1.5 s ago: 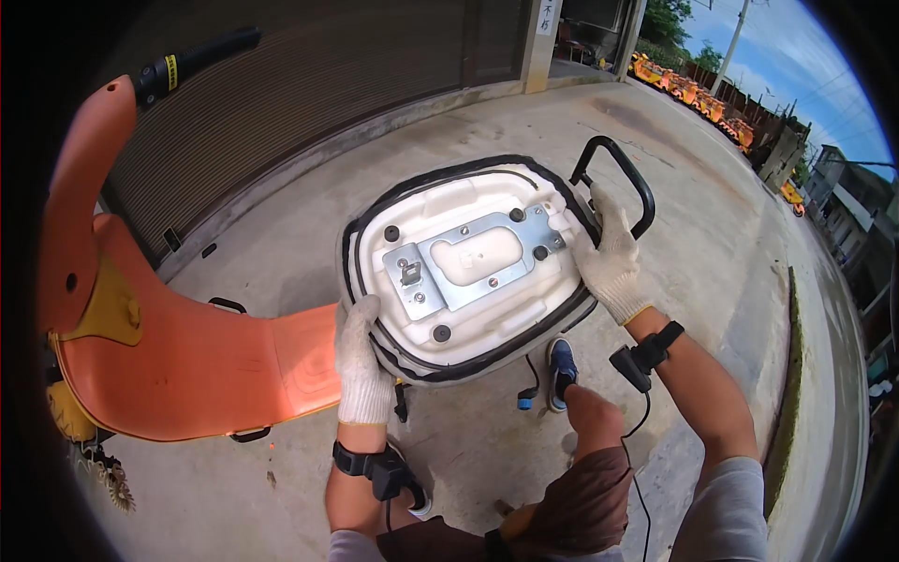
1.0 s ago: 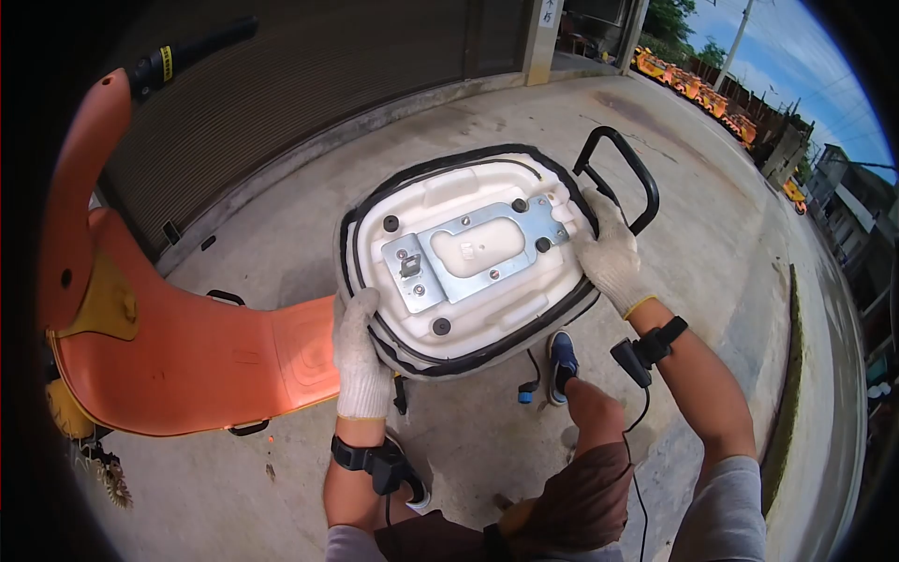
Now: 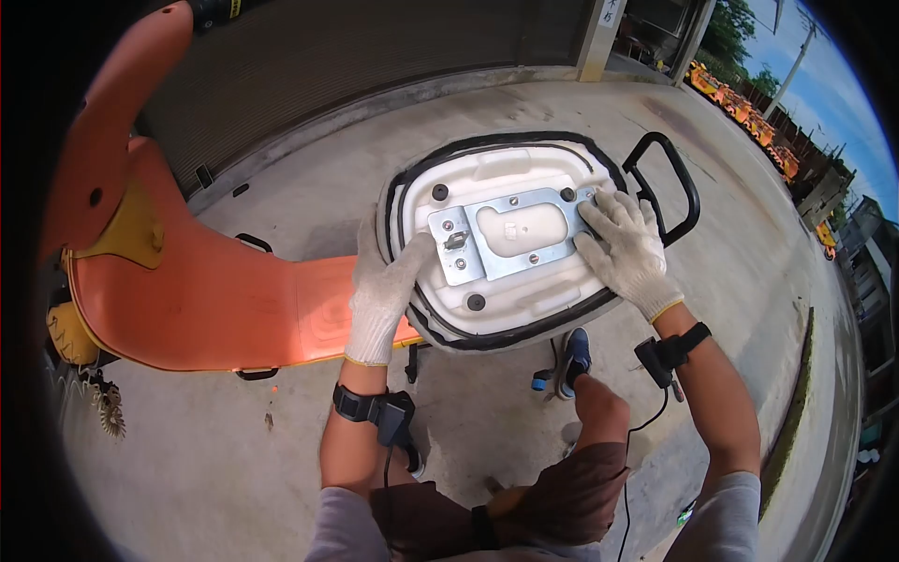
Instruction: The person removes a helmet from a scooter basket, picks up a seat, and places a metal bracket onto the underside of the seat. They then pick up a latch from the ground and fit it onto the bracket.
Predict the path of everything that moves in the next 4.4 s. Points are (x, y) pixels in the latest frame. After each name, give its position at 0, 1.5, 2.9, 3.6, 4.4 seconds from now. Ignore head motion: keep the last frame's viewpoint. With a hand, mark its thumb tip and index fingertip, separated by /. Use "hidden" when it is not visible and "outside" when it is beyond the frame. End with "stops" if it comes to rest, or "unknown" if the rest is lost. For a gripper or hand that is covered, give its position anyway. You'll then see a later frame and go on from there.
grey scooter seat with white underside and metal plate: (503, 239) (516, 256) (489, 441) (460, 442) (476, 441)
left hand: (428, 229)/(382, 206) (437, 295)/(371, 246) (446, 461)/(411, 415) (443, 441)/(401, 421) (462, 417)/(429, 410)
right hand: (584, 242)/(589, 209) (609, 236)/(651, 202) (542, 428)/(559, 410) (489, 436)/(502, 424) (473, 453)/(474, 446)

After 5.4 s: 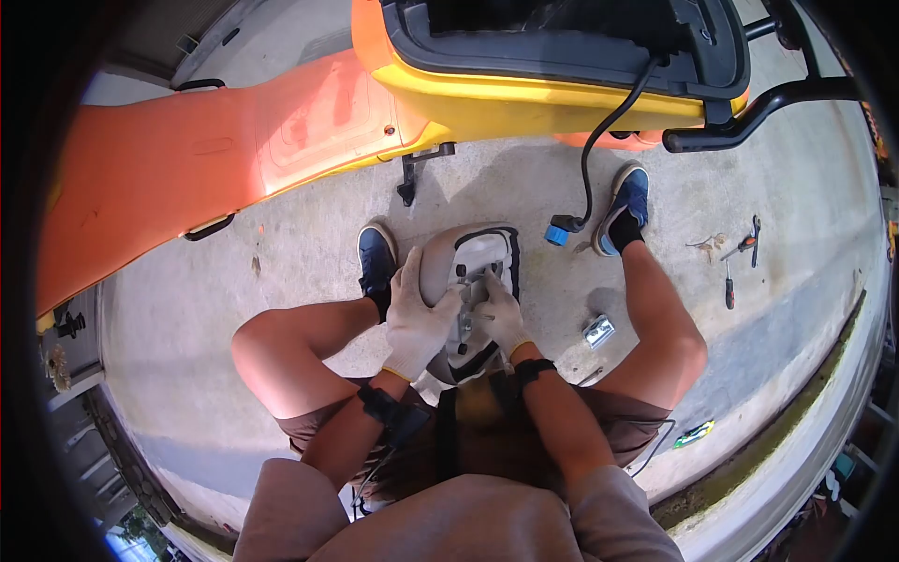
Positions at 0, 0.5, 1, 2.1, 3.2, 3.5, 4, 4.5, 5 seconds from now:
grey scooter seat with white underside and metal plate: (468, 299) (475, 290) (475, 289) (489, 299) (505, 293) (495, 300) (468, 310) stops
small silver wrench: hidden (588, 381) (588, 381) (588, 381) hidden hidden (507, 308) (512, 289) (512, 288)
left hand: (458, 289)/(417, 248) (465, 284)/(431, 241) (473, 286)/(441, 241) (464, 274)/(427, 238) (473, 264)/(444, 233) (475, 264)/(447, 237) (463, 270)/(440, 242) (454, 271)/(438, 243) (454, 267)/(438, 243)
right hand: (480, 305)/(489, 269) (490, 298)/(493, 285) (494, 285)/(495, 280) (641, 377)/(634, 372) (608, 334)/(604, 333) (691, 333)/(689, 311) (512, 294)/(514, 280) (497, 300)/(495, 287) (498, 298)/(498, 283)

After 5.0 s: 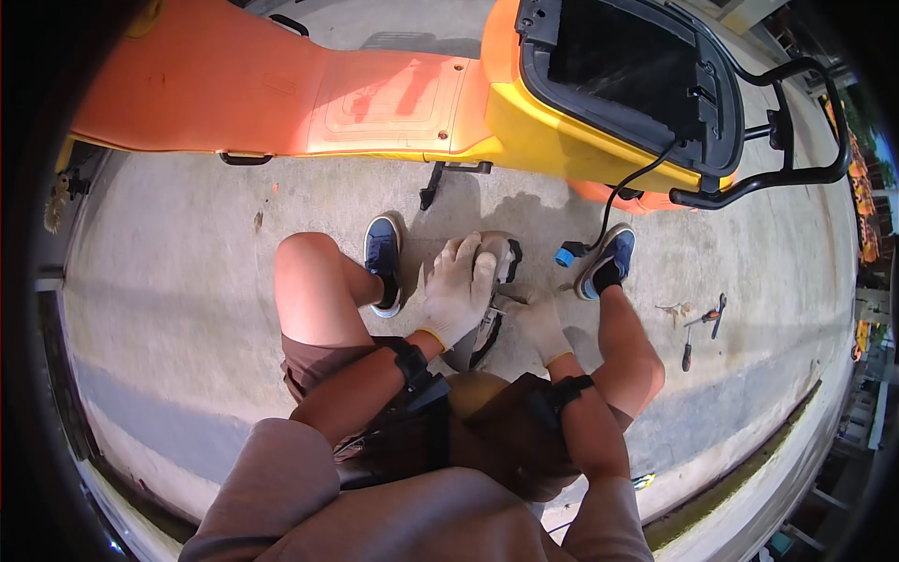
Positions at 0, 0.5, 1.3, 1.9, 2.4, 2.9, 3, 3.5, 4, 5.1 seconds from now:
grey scooter seat with white underside and metal plate: (482, 299) (488, 301) (495, 303) (494, 302) (495, 301) (495, 302) (494, 302) (497, 302) stops
left hand: (483, 258)/(469, 238) (508, 270)/(493, 237) stops
right hand: (501, 301)/(501, 290) (515, 298)/(516, 290) (518, 294)/(520, 290) (521, 295)/(524, 295) (521, 291)/(524, 294) (522, 289)/(522, 293) (516, 294)/(516, 294) (518, 296)/(519, 294) (511, 297)/(513, 294) (518, 293)/(518, 299)

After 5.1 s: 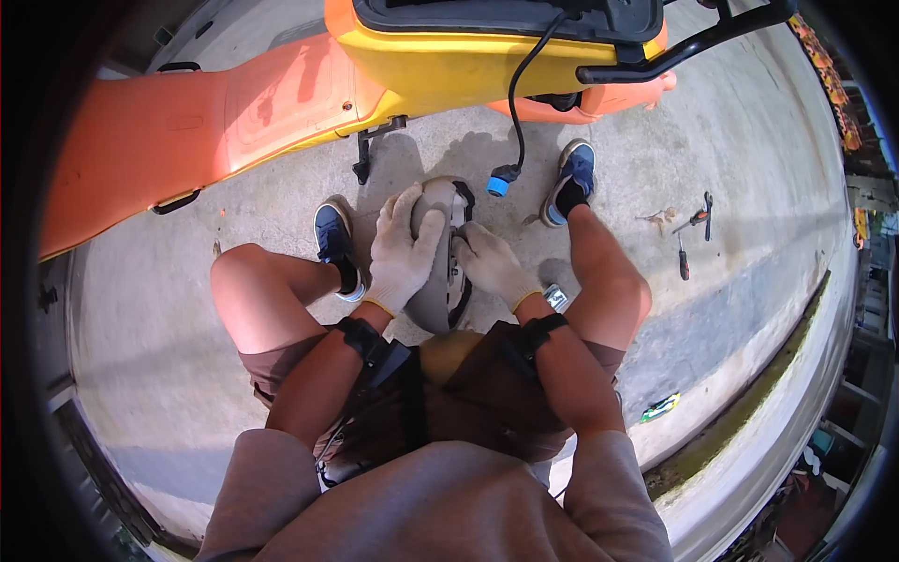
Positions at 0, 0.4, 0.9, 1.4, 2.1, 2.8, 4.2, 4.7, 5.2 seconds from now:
grey scooter seat with white underside and metal plate: (440, 256) (443, 258) (439, 254) (440, 256) (443, 258) (443, 253) (396, 249) stops
right hand: (460, 239)/(466, 245) (456, 233)/(461, 230) (458, 243)/(458, 240) (456, 243)/(457, 237) (456, 241)/(460, 238) (497, 250)/(500, 251) (437, 246)/(448, 238) (436, 247)/(458, 246) (437, 246)/(453, 247)

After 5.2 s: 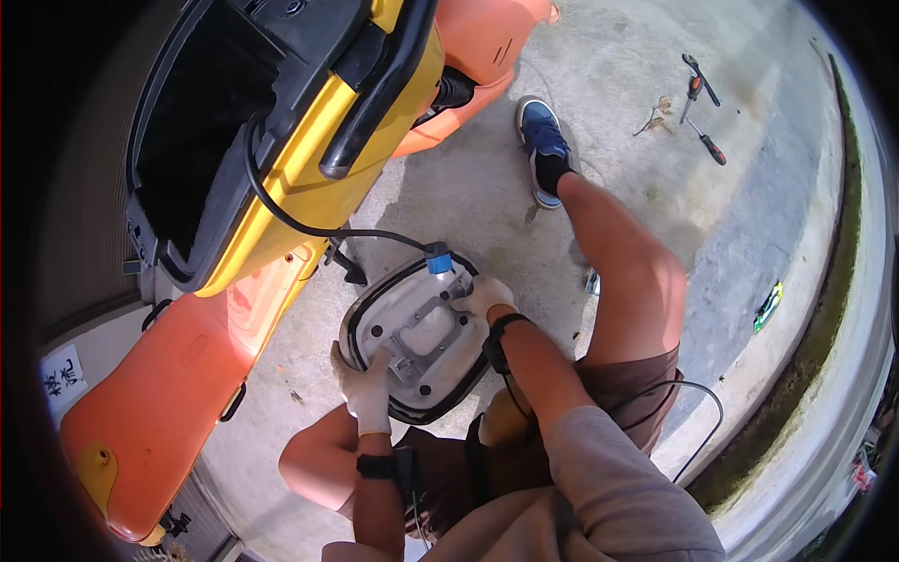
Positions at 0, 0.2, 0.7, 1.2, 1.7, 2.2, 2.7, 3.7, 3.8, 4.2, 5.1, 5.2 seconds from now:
grey scooter seat with white underside and metal plate: (419, 334) (421, 338) (423, 339) (421, 340) (427, 335) (392, 377) (296, 435) (137, 223) (144, 235) (146, 232) (173, 208) (175, 205)
silver metal latch bracket: (591, 282) (591, 282) (591, 282) (591, 282) (591, 282) (591, 282) (591, 282) (600, 278) (603, 281) (603, 270) (716, 353) (670, 453)
left hand: (384, 349)/(335, 341) (384, 351)/(332, 343) (371, 356)/(338, 337) (369, 370)/(354, 352) (383, 363)/(357, 342) (330, 436)/(302, 382) (248, 539)/(252, 513) (106, 411)/(108, 387) (127, 401)/(116, 381) (128, 405)/(107, 383) (143, 410)/(147, 350) (163, 411)/(163, 352)
right hand: (454, 307)/(473, 293) (469, 265)/(480, 262) (762, 231)/(747, 222) (631, 308)/(628, 308) (600, 269)/(608, 281) (658, 251)/(653, 254) (717, 281)/(706, 272) (604, 275)/(613, 279) (608, 271)/(613, 280) (600, 283)/(609, 278) (708, 302)/(682, 277) (677, 359)/(637, 344)

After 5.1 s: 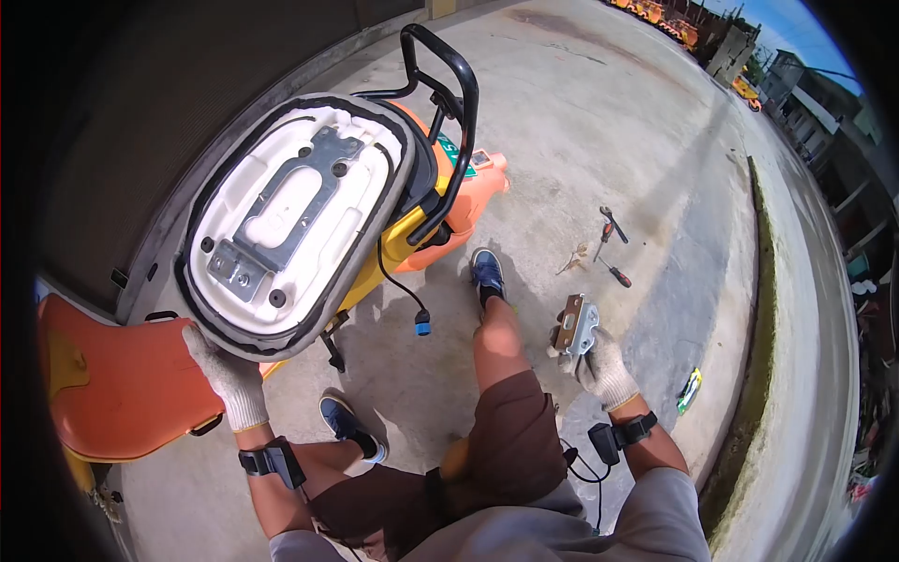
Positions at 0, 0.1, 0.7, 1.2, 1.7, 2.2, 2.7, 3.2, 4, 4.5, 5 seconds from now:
grey scooter seat with white underside and metal plate: (292, 225) (296, 224) (291, 225) (285, 232) (264, 235) (253, 226) (274, 234) (280, 232) (271, 234) (278, 232) (280, 237)
silver metal latch bracket: (576, 326) (552, 341) (504, 358) (366, 121) (348, 141) (350, 139) (362, 132) (345, 129) (353, 146) stops
left hand: (184, 333)/(206, 302) (200, 346)/(218, 312) (197, 297)/(213, 278) (197, 296)/(209, 274) (181, 291)/(182, 276) (311, 215)/(308, 187) (321, 212)/(323, 174) (325, 208)/(326, 180) (324, 211)/(322, 176) (347, 190)/(342, 171) (327, 197)/(338, 175)
right hand: (581, 326)/(564, 317) (558, 338)/(534, 332) (498, 354)/(490, 319) (370, 109)/(403, 89) (358, 133)/(377, 110) (356, 130)/(379, 106) (370, 119)/(392, 96) (352, 113)/(372, 107) (357, 139)/(371, 115) (359, 138)/(373, 112) (361, 148)/(366, 114)

